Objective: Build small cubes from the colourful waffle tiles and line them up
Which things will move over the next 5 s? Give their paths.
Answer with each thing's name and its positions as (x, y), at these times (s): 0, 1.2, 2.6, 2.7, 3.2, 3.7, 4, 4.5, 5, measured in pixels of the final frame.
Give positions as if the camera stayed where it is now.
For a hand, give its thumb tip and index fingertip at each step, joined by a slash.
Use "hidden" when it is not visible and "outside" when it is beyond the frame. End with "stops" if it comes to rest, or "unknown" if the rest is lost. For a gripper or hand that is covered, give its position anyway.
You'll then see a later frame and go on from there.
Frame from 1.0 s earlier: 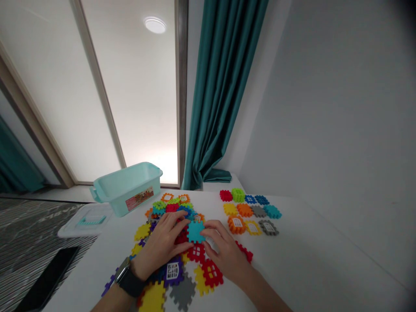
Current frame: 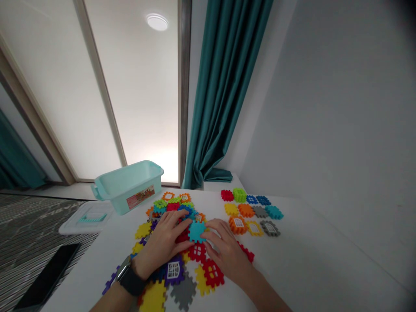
solid turquoise waffle tile: (197, 231) (197, 230) (200, 239) (200, 240) (196, 232) (201, 231) (200, 233) (199, 229) (206, 229)
left hand: (192, 241)/(193, 224) (190, 239)/(193, 222) (193, 252)/(198, 227) (192, 252)/(198, 228) (188, 243)/(196, 223) (193, 245)/(197, 223) (190, 242)/(195, 226) (190, 240)/(194, 222) (196, 238)/(200, 220)
right hand: (208, 241)/(201, 241) (209, 239)/(201, 236) (209, 230)/(211, 239) (209, 230)/(211, 240) (209, 240)/(201, 238) (209, 230)/(206, 229) (208, 231)/(206, 223) (206, 240)/(202, 226) (212, 240)/(211, 230)

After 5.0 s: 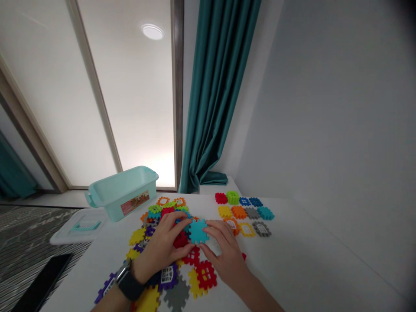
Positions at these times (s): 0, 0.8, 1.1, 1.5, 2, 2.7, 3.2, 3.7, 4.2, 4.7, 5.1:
solid turquoise waffle tile: (198, 231) (251, 238) (259, 233) (271, 216) (267, 210) stops
left hand: (189, 241)/(193, 223) (241, 248)/(247, 229) (244, 244)/(250, 226) (234, 233)/(241, 227) (233, 232)/(240, 225) (235, 233)/(242, 227) (234, 233)/(241, 229) (235, 235)/(241, 231) (233, 234)/(241, 229) (212, 227)/(216, 223) (184, 236)/(187, 233)
right hand: (204, 242)/(202, 232) (256, 251)/(253, 239) (265, 246)/(261, 236) (276, 224)/(273, 220) (271, 216)/(267, 212) (269, 217)/(266, 212) (269, 218)/(265, 213) (271, 217)/(267, 211) (263, 223)/(255, 216) (234, 225)/(226, 221) (208, 230)/(201, 230)

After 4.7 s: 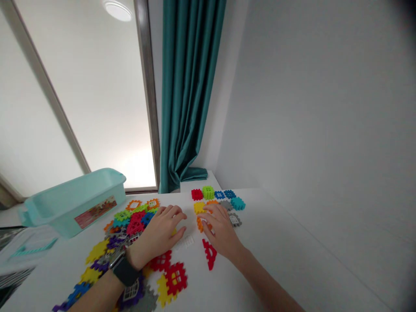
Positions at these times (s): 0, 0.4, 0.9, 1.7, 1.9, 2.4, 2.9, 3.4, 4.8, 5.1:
red window waffle tile: hidden hidden (148, 244) (151, 243) (150, 241) (159, 250) (163, 251) (160, 248) (160, 255) (162, 255)
left hand: (182, 228)/(187, 222) (151, 242)/(156, 238) (142, 257)/(144, 255) (148, 261)/(148, 262) (149, 255)/(151, 255) (148, 256)/(154, 249) (153, 264)/(157, 242) (152, 260)/(154, 239) (148, 253)/(153, 254) (149, 257)/(157, 247)
right hand: (205, 222)/(197, 219) (178, 231)/(171, 233) (169, 259)/(157, 260) (171, 257)/(158, 257) (171, 255)/(160, 251) (171, 251)/(167, 254) (171, 242)/(168, 238) (170, 258)/(160, 240) (174, 245)/(172, 247) (172, 242)/(174, 252)

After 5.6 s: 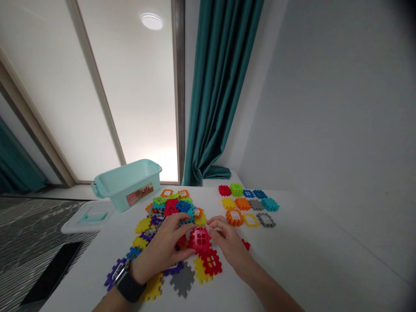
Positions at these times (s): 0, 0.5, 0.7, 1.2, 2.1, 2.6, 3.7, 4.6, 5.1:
red window waffle tile: (200, 238) (198, 235) (197, 236) (196, 231) (195, 230) (195, 228) (218, 200) (224, 187) (224, 188)
left hand: (192, 250)/(197, 229) (189, 239)/(192, 231) (190, 240)/(194, 238) (186, 240)/(189, 223) (185, 240)/(191, 222) (182, 236)/(190, 222) (210, 205)/(213, 198) (221, 189)/(220, 186) (221, 191)/(220, 188)
right hand: (208, 228)/(209, 236) (208, 234)/(205, 237) (209, 239)/(204, 241) (205, 240)/(201, 231) (206, 240)/(200, 233) (207, 238)/(200, 234) (249, 218)/(240, 211) (259, 224)/(249, 214) (258, 224)/(248, 214)

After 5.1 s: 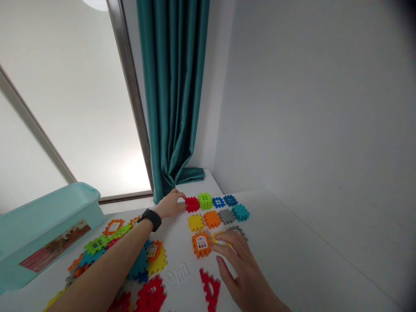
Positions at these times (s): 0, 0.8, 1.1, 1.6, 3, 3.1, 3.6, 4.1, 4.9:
blue window waffle tile: (131, 247) (131, 247) (131, 247) (131, 247) (131, 247) (131, 247) (130, 249) (124, 271) (125, 293)
left hand: (186, 206)/(187, 201) (187, 207)/(186, 201) (182, 208)/(183, 203) (165, 239)/(170, 229) (107, 283)/(117, 269) (107, 283)/(117, 270) (106, 283)/(116, 271) (112, 293)/(118, 256) outside/(124, 275)
right hand: (224, 258)/(210, 249) (224, 258)/(210, 248) (223, 257)/(210, 249) (212, 260)/(199, 254) (133, 260)/(133, 250) (131, 260)/(133, 251) (132, 260)/(133, 254) (142, 278)/(120, 267) (146, 308)/(132, 282)

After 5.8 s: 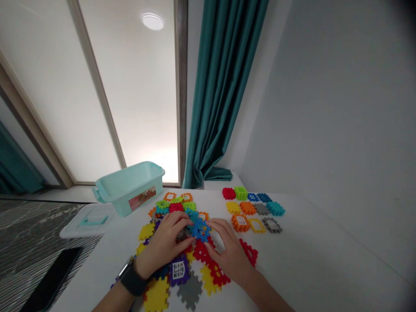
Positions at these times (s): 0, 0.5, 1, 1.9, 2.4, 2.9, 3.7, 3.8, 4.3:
blue window waffle tile: (200, 230) (200, 230) (192, 244) (191, 243) (192, 242) (195, 240) (197, 231) (197, 231) (199, 238)
left hand: (191, 238)/(193, 229) (191, 236)/(193, 229) (188, 233)/(189, 235) (185, 256)/(189, 240) (188, 255)/(191, 239) (188, 255)/(192, 235) (187, 241)/(192, 224) (188, 241)/(192, 224) (192, 242)/(193, 235)
right hand: (210, 242)/(206, 225) (207, 244)/(204, 227) (209, 243)/(201, 234) (207, 245)/(199, 243) (199, 252)/(197, 245) (206, 252)/(200, 243) (209, 241)/(201, 236) (209, 241)/(202, 236) (210, 242)/(204, 239)

